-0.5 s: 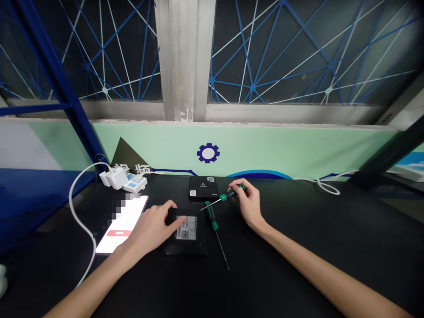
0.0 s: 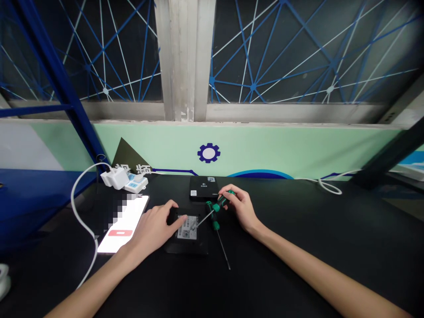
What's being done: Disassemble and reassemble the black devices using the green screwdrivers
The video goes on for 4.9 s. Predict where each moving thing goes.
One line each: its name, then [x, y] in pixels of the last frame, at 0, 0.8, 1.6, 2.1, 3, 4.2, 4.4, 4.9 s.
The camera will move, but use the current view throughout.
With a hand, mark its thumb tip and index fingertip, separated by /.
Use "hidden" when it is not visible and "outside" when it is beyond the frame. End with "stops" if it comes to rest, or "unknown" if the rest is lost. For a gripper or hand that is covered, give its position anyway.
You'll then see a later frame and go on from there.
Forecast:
left hand: [185, 214]/[177, 211] [183, 211]/[177, 210] [193, 228]/[180, 205] [193, 232]/[180, 207] [195, 234]/[182, 205] [153, 191]/[155, 195] [158, 194]/[145, 207] [162, 203]/[140, 214]

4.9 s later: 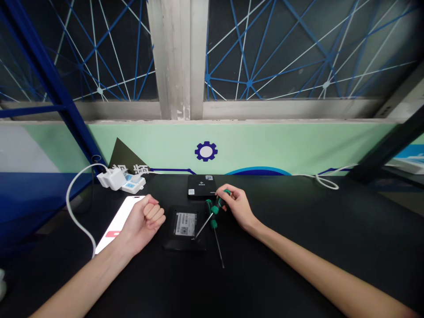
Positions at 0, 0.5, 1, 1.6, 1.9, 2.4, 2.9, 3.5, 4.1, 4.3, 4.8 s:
green-handled screwdriver: [215, 209] [215, 209] [215, 209] [214, 210] [214, 209] [213, 210] [216, 203] [216, 195] [215, 193] [209, 193] [204, 191]
left hand: [158, 203]/[136, 214] [156, 196]/[135, 214] [154, 199]/[156, 190] [161, 198]/[160, 190] [160, 214]/[169, 195] [190, 233]/[183, 199] [187, 233]/[179, 199] [176, 217]/[180, 205] [177, 211]/[189, 207] [177, 209]/[186, 208] [176, 209]/[184, 208]
right hand: [216, 190]/[217, 197] [216, 190]/[217, 197] [216, 190]/[217, 197] [216, 190]/[218, 197] [215, 190]/[218, 197] [213, 190]/[218, 198] [219, 185]/[221, 187] [227, 180]/[222, 186] [222, 178]/[220, 182] [208, 183]/[208, 185] [197, 193]/[199, 197]

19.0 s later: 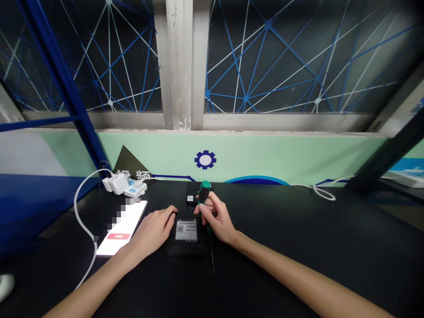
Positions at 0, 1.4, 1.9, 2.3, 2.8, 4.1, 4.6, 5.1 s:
green-handled screwdriver: [201, 201] [201, 201] [201, 202] [200, 200] [202, 200] [203, 203] [212, 198] [214, 197]
right hand: [199, 204]/[199, 203] [197, 204]/[199, 203] [196, 204]/[201, 204] [200, 203]/[197, 203] [201, 202]/[197, 202] [196, 205]/[199, 204] [214, 197]/[207, 196] [214, 194]/[209, 193]

